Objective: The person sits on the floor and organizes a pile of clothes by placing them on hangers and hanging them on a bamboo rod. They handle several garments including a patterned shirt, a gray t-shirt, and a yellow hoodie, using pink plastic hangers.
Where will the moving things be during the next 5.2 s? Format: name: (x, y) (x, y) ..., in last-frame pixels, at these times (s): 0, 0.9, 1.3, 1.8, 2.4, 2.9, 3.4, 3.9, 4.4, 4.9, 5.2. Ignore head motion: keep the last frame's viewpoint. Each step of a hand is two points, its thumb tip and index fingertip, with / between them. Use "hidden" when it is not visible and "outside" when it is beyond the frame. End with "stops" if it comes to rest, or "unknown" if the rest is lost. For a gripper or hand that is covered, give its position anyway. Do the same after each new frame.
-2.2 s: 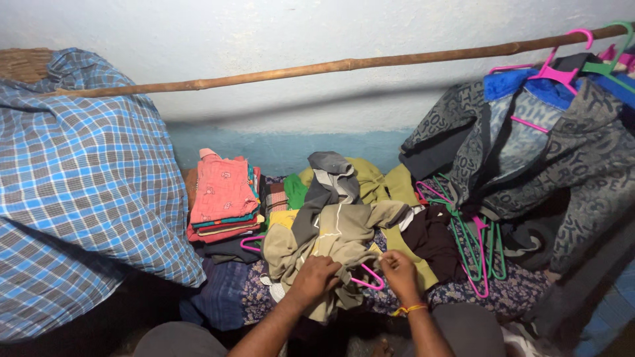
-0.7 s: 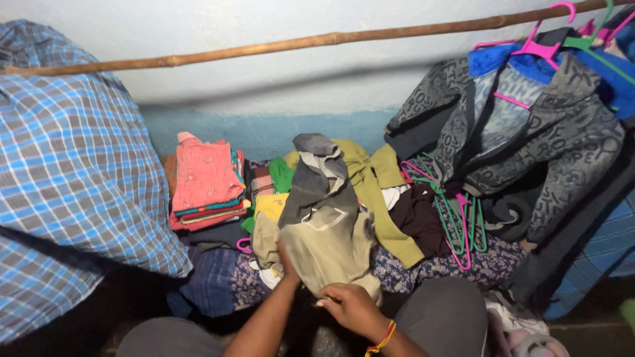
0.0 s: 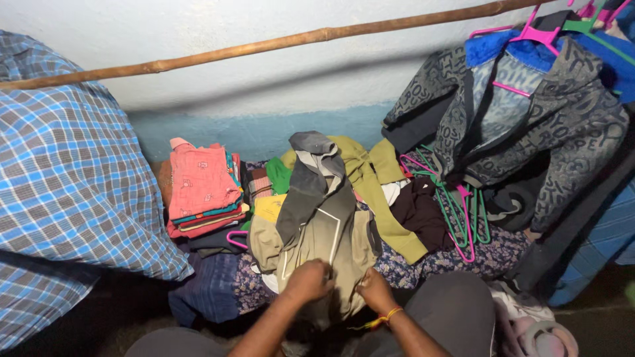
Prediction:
gray and khaki t-shirt: (319, 238) (327, 236) (328, 229) (326, 232) (326, 229) (312, 216) (317, 224) (309, 228) (315, 225) (314, 228) (320, 228)
pink plastic hanger: (237, 238) (237, 238) (237, 238) (237, 238) (237, 238) (253, 264) (249, 254) (238, 261) (410, 225) (399, 226) (387, 224)
left hand: (333, 286)/(331, 273) (356, 254)/(352, 246) (337, 250)/(335, 248) (320, 257)/(318, 249) (339, 254)/(336, 248) (333, 228)/(330, 220) (308, 248)/(309, 242) (287, 242)/(280, 236) (270, 236)/(259, 235) (255, 257)/(241, 250) (317, 215)/(306, 192)
right hand: (355, 285)/(364, 278) (384, 264)/(383, 265) (367, 290)/(369, 291) (367, 265)/(367, 272) (377, 247)/(373, 252) (340, 269)/(342, 274) (366, 243)/(363, 249) (363, 234)/(365, 232) (410, 223)/(409, 222) (402, 224)/(405, 223) (388, 222)/(388, 217)

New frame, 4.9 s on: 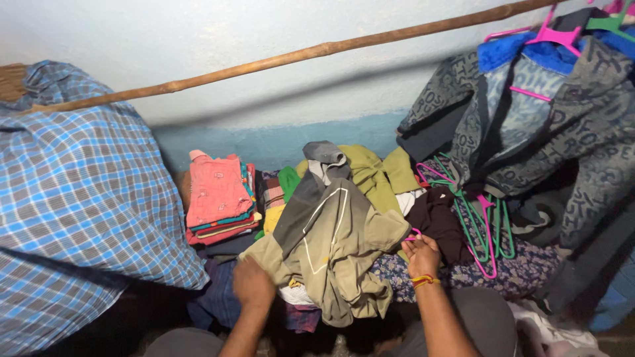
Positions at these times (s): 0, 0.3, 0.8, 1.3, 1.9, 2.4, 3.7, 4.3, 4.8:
gray and khaki t-shirt: (327, 236) (332, 237) (340, 232) (323, 232) (332, 242) (330, 245) (335, 241) (342, 248) (341, 223)
pink plastic hanger: (413, 235) (399, 234) (402, 233) (404, 233) (407, 238) (331, 192) (315, 181) (322, 185) (321, 146)
left hand: (269, 265)/(255, 258) (328, 223)/(317, 201) (335, 193)/(336, 188) (358, 246)/(362, 238) (304, 219)/(294, 213) (280, 235)/(275, 230) (308, 176)/(314, 183) (318, 174)/(326, 180) (286, 199)/(274, 181)
right hand: (418, 232)/(422, 231) (403, 230)/(403, 225) (401, 233)/(401, 228) (405, 235)/(404, 232) (399, 235)/(395, 233) (408, 228)/(405, 226) (404, 206)/(404, 212) (377, 198)/(388, 173) (389, 155)/(385, 140)

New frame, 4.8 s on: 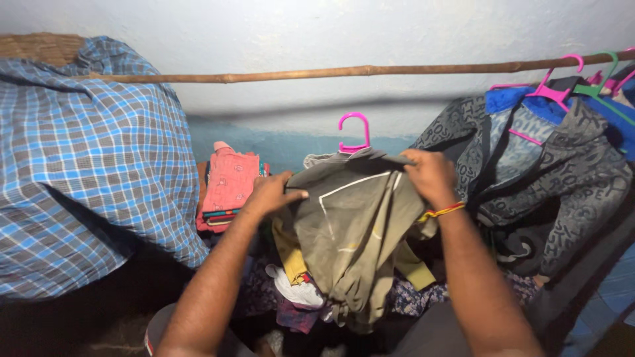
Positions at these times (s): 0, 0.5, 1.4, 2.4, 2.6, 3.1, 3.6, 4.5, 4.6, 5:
gray and khaki t-shirt: (352, 223) (379, 153) (391, 143) (385, 178) (378, 184) (383, 187) (401, 147) (438, 208) (445, 207) (462, 188)
pink plastic hanger: (353, 147) (415, 29) (448, 6) (399, 72) (397, 79) (407, 88) (478, 9) (506, 119) (507, 118) (534, 86)
left hand: (306, 194)/(296, 177) (283, 96)/(287, 80) (289, 78)/(294, 54) (331, 109)/(327, 107) (329, 108)/(323, 102) (333, 112)/(325, 102) (313, 48)/(319, 22) (359, 138)/(356, 132) (362, 136)/(360, 134) (387, 113)/(386, 113)
right hand: (405, 168)/(402, 155) (484, 75)/(486, 74) (512, 70)/(534, 71) (498, 140)/(489, 130) (470, 178)/(458, 161) (470, 146)/(460, 154) (576, 90)/(587, 96) (560, 174)/(566, 181) (562, 172)/(569, 179) (589, 132)/(596, 142)

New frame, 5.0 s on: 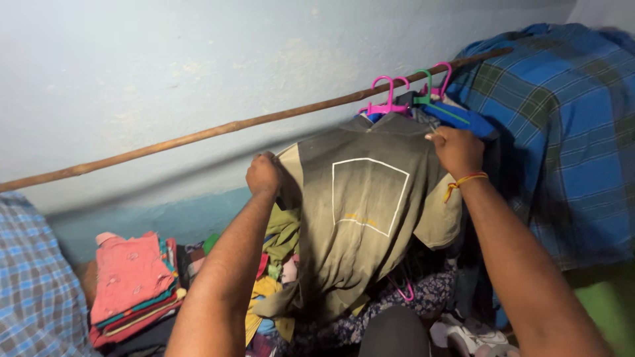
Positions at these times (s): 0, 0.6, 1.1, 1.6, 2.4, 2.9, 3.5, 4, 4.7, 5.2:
gray and khaki t-shirt: (362, 206) (356, 208) (356, 209) (360, 190) (364, 193) (370, 180) (365, 187) stops
pink plastic hanger: (381, 107) (367, 123) (358, 121) stops
pink plastic hanger: (406, 288) (406, 288) (406, 288) (406, 288) (406, 288) (406, 288) (406, 288) (406, 288) (406, 288) (347, 255)
olive-yellow zip hoodie: (282, 233) (282, 233) (282, 233) (282, 233) (282, 233) (282, 233) (282, 233) (275, 231) (263, 234) (260, 242)
dark brown garment: hidden hidden hidden hidden (353, 267) (353, 267) (356, 269) (316, 265) (303, 296) (303, 296)
white cloth with red and blue stripes: hidden hidden hidden hidden (328, 250) (328, 250) (328, 250) (307, 249) (289, 262) (289, 262)
left hand: (274, 159)/(274, 160) (278, 180)/(276, 176) (326, 278)/(302, 258) (300, 205)/(303, 211) (337, 267)/(319, 241) (333, 280)/(311, 251) (333, 280)/(314, 255) (305, 279)/(299, 267) (276, 299)/(266, 284) (275, 300)/(266, 283)
right hand: (429, 134)/(437, 139) (412, 151)/(423, 150) (402, 235)/(411, 244) (415, 211)/(414, 212) (368, 262)/(370, 261) (355, 223)/(367, 204) (361, 247)/(365, 241) (308, 280)/(314, 268) (330, 268)/(334, 266) (369, 278)/(371, 273)

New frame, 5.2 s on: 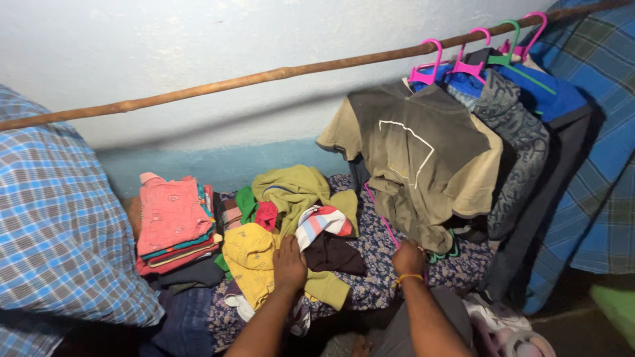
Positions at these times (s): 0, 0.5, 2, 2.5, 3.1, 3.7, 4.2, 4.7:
pink plastic hanger: (387, 224) (373, 214) (342, 214) (352, 214) (351, 231) stops
olive-yellow zip hoodie: (296, 196) (296, 196) (296, 196) (296, 196) (289, 191) (286, 153) (249, 268) (261, 271)
left hand: (303, 254)/(295, 236) (300, 260)/(293, 244) (408, 318)/(400, 285) (293, 262)/(287, 249) (292, 262)/(283, 250) (292, 262)/(285, 251) (289, 262)/(281, 253) (325, 285)/(318, 277)
right hand: (398, 247)/(401, 242) (382, 244)/(384, 243) (351, 253)/(351, 247) (355, 251)/(357, 242) (289, 200)/(298, 181) (329, 153)/(315, 144) (283, 295)/(275, 290) (321, 252)/(323, 245)

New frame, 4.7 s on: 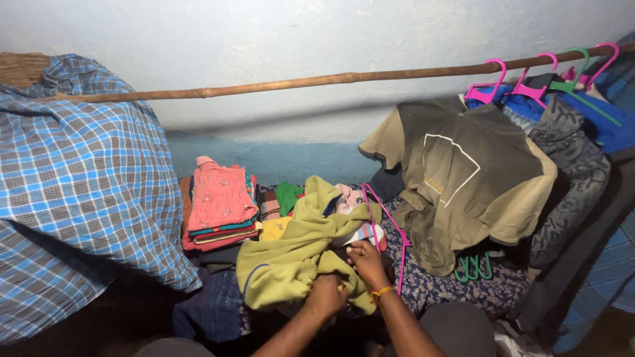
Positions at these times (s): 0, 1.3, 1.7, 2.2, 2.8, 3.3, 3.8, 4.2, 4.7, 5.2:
olive-yellow zip hoodie: (298, 253) (281, 238) (299, 191) (332, 207) (333, 227) (322, 245) (323, 242) (326, 250) stops
left hand: (353, 279)/(347, 270) (231, 204)/(235, 191) (221, 171)/(233, 157) (301, 216)/(282, 205) (287, 235)/(276, 237) (286, 261)/(277, 246) (319, 245)/(304, 210) (323, 247)/(307, 215) (319, 243)/(306, 214) (326, 195)/(320, 195)
right hand: (350, 249)/(352, 243) (331, 248)/(329, 250) (408, 159)/(408, 161) (360, 218)/(370, 212) (370, 241)/(370, 235) (343, 249)/(350, 239) (319, 266)/(318, 245) (320, 206)/(324, 191) (328, 200)/(327, 197) (331, 200)/(328, 197)

